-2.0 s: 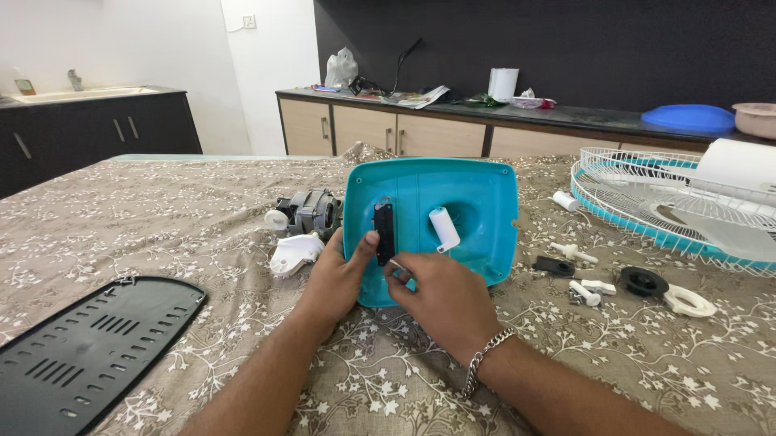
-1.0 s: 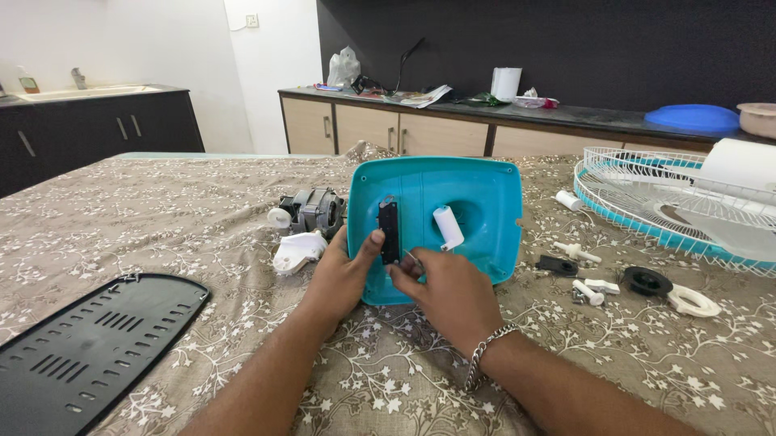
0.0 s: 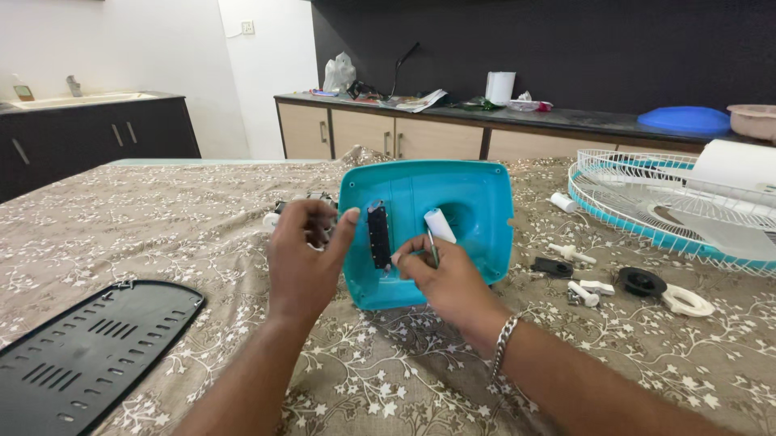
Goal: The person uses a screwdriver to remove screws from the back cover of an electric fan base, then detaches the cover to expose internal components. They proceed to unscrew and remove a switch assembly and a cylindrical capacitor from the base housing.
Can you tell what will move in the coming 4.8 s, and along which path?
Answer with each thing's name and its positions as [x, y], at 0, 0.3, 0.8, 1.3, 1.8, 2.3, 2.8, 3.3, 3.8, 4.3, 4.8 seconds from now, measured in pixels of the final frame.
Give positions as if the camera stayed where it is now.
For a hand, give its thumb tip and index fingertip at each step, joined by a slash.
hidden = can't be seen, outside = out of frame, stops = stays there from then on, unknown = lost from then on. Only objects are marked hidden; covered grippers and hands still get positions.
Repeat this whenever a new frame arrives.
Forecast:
teal plastic fan base: [424, 233] [424, 233] [424, 233] [424, 233] [424, 233] [424, 233] [424, 233] [400, 222] [404, 231] stops
green-handled screwdriver: [435, 257] [446, 316] [448, 316] [454, 309] [476, 301] [477, 295] [457, 293] [446, 282] [428, 297] [434, 300] [435, 299]
left hand: [355, 216]/[329, 218] [393, 260]/[399, 246] [381, 271]/[382, 262] [220, 293]/[212, 299] [191, 304]/[177, 310] [321, 185]/[308, 177] [432, 265]/[415, 243] [393, 242]/[410, 240] [375, 241]/[411, 250] stops
right hand: [396, 256]/[395, 263] [402, 251]/[403, 269] [397, 256]/[405, 285] [394, 259]/[404, 283] [433, 257]/[428, 276] [462, 266]/[438, 261] [454, 261]/[442, 264] [448, 256]/[424, 265] [427, 269]/[406, 277] [430, 270]/[412, 285] [429, 270]/[408, 275]

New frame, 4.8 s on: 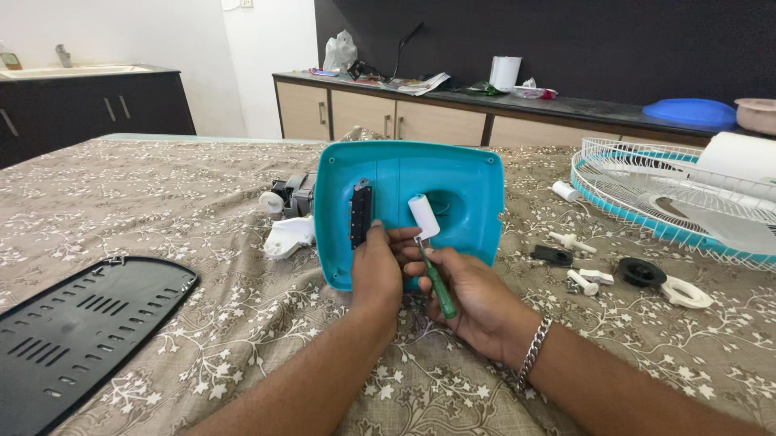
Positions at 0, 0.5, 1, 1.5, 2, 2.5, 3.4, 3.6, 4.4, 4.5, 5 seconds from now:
green-handled screwdriver: [436, 282] [441, 272] [451, 278] [450, 272] [445, 271] [447, 270] [439, 291] [451, 287] [439, 266] stops
right hand: [432, 253]/[410, 257] [436, 247]/[422, 248] [430, 243]/[426, 254] [432, 241]/[422, 248] [431, 239]/[426, 251] [432, 241]/[428, 248] [441, 246]/[424, 258] [439, 235]/[417, 247] [439, 242]/[420, 243] stops

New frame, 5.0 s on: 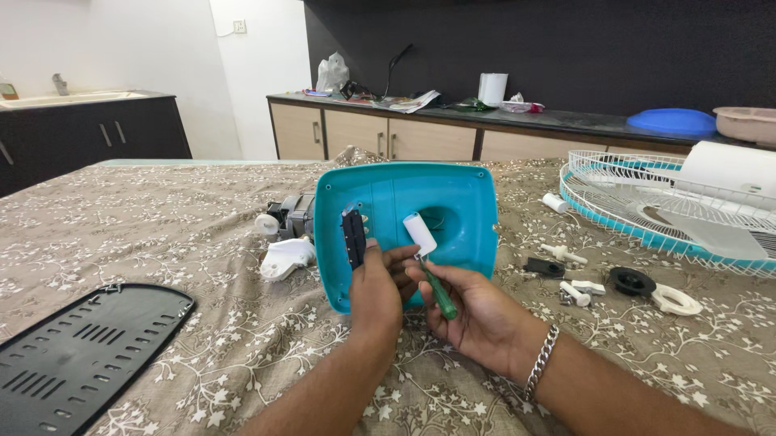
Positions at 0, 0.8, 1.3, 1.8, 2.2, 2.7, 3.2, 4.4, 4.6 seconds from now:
green-handled screwdriver: [438, 291] [450, 293] [446, 291] [456, 287] [453, 289] [450, 300] [442, 295] [437, 291] [448, 298]
left hand: [368, 244]/[416, 252] [373, 243]/[421, 253] [373, 244]/[418, 252] [372, 245]/[419, 254] [371, 245]/[418, 253] [376, 245]/[418, 254] [403, 258]/[417, 252] [390, 254]/[418, 254] [390, 254]/[416, 254]
right hand: [433, 264]/[416, 269] [433, 256]/[419, 273] [434, 264]/[413, 271] [437, 258]/[432, 275] [435, 259]/[418, 268] [428, 266]/[422, 274] stops

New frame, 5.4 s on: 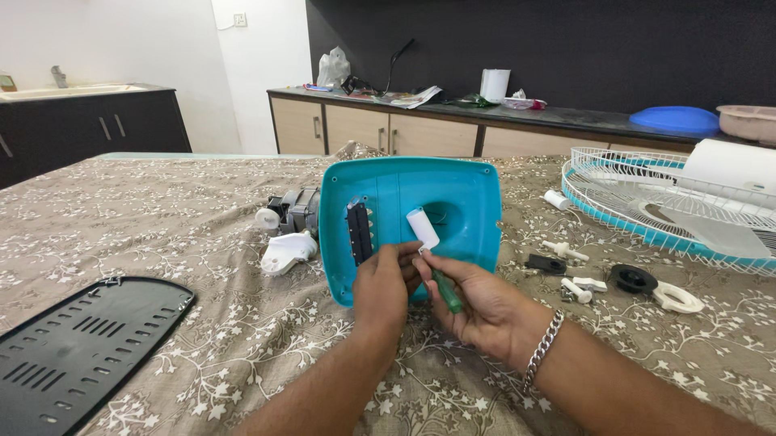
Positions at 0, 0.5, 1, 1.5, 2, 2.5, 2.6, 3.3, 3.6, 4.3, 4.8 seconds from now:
green-handled screwdriver: [444, 286] [459, 247] [451, 247] [476, 241] [460, 239] [467, 226] [461, 260] [445, 286] [456, 281] [453, 288] [443, 248]
left hand: [390, 249]/[419, 247] [385, 248]/[420, 249] [383, 241]/[423, 245] [424, 259]/[421, 238] [418, 258]/[422, 242] [411, 264]/[436, 224] [412, 261]/[423, 230] [410, 263]/[419, 237] [413, 261]/[416, 239] [406, 263]/[420, 234] [392, 254]/[421, 226]
right hand: [430, 253]/[422, 260] [432, 249]/[430, 252] [429, 258]/[437, 249] [453, 237]/[451, 228] [434, 245]/[435, 222] [461, 227]/[449, 222] [451, 238]/[438, 230] [436, 256]/[412, 262] [435, 254]/[415, 260] [426, 267]/[430, 260] [422, 242]/[425, 262]

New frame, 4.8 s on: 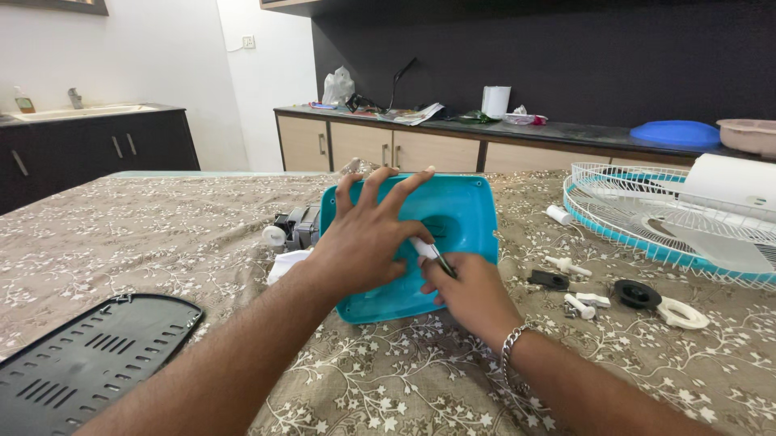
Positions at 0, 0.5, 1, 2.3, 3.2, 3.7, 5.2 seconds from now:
teal plastic fan base: [410, 247] [409, 247] [408, 246] [408, 247] [408, 247] [408, 244] [395, 251]
green-handled screwdriver: [445, 265] [442, 262] [435, 254] [424, 310] [469, 274] [448, 253] [445, 288]
white cylindrical capacitor: [423, 247] [421, 246] [418, 240] [425, 251] [417, 254] [423, 246] [405, 297]
left hand: [394, 272]/[423, 244] [396, 273]/[426, 237] [396, 280]/[434, 220] [195, 278]/[194, 278] [224, 240]/[220, 239] [335, 215]/[334, 216] [357, 231]/[339, 238]
right hand: [423, 259]/[427, 279] [422, 264]/[429, 281] [418, 268]/[432, 264] [387, 276]/[376, 289] [431, 252]/[435, 265] [422, 258]/[428, 231] [417, 304]/[420, 303]

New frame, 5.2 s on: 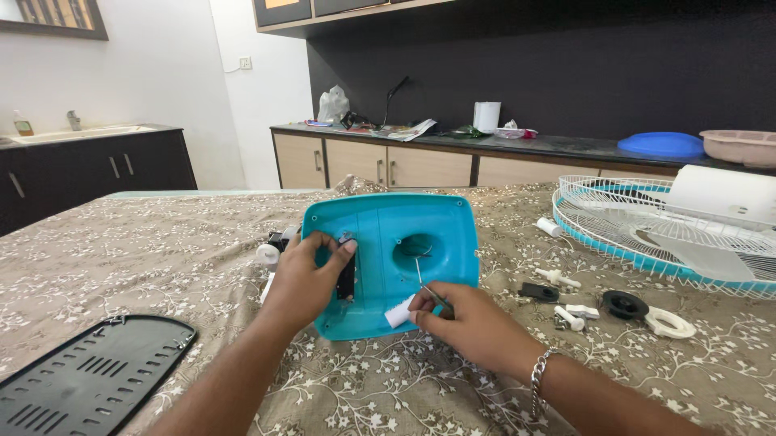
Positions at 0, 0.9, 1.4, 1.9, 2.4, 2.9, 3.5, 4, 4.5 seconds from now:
green-handled screwdriver: [441, 302] [359, 257] [361, 259] [364, 262] [488, 267] [598, 324] [618, 336] [579, 369] [566, 373]
black push-button switch assembly: [346, 269] [353, 260] [360, 260] [362, 260] [468, 283] [571, 344] [584, 355] hidden hidden
white cylindrical capacitor: [401, 311] hidden hidden hidden [400, 308] [400, 308] [405, 308] [410, 309] [368, 247]
left hand: [353, 246]/[336, 253] [314, 257]/[290, 212] [317, 251]/[329, 245] [308, 243]/[328, 240] [302, 240]/[277, 230] [417, 300]/[402, 279] [413, 317]/[399, 291] [426, 318]/[403, 271] [376, 249]/[363, 215]
right hand: [414, 317]/[416, 317] [334, 284]/[368, 255] [340, 280]/[375, 253] [347, 283]/[380, 254] [464, 285]/[472, 287] [574, 331]/[591, 357] [563, 294]/[545, 268] [537, 342]/[524, 314] [463, 316]/[462, 295]

